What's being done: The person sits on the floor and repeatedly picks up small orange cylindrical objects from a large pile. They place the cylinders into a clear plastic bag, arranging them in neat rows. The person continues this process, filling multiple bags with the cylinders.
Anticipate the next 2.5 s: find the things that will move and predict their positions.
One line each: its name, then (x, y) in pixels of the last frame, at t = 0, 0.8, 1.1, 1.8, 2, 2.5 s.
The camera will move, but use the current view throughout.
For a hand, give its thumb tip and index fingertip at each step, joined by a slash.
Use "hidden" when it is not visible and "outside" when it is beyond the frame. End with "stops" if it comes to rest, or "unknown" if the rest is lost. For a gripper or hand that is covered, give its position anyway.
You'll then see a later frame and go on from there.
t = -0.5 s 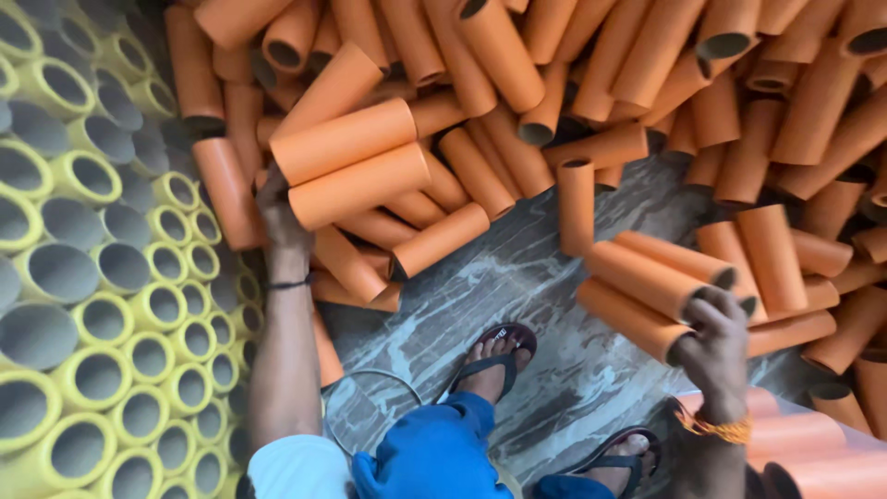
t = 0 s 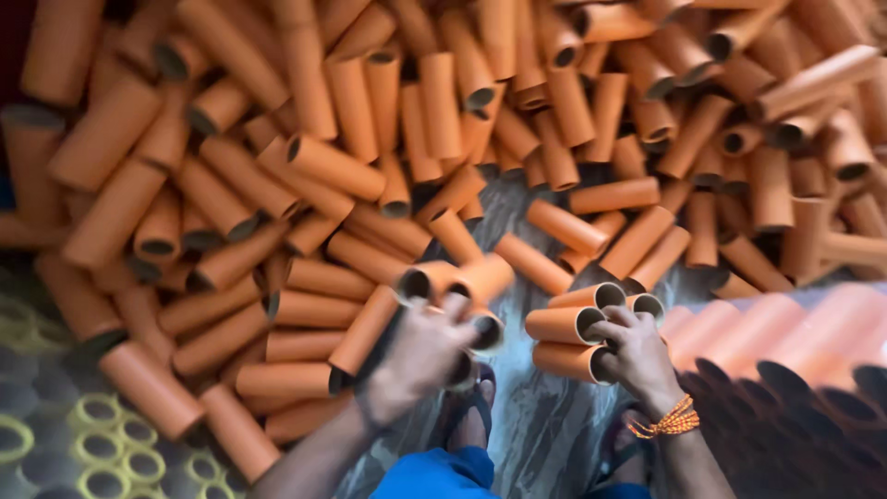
bunch of orange tubes: (455, 294) (570, 318) outside outside stops
bunch of orange tubes: (585, 330) (791, 438) outside outside stops
left hand: (461, 349)/(469, 338) (548, 328)/(564, 318) outside outside outside outside
right hand: (608, 356)/(594, 334) (778, 481)/(793, 460) outside outside outside outside

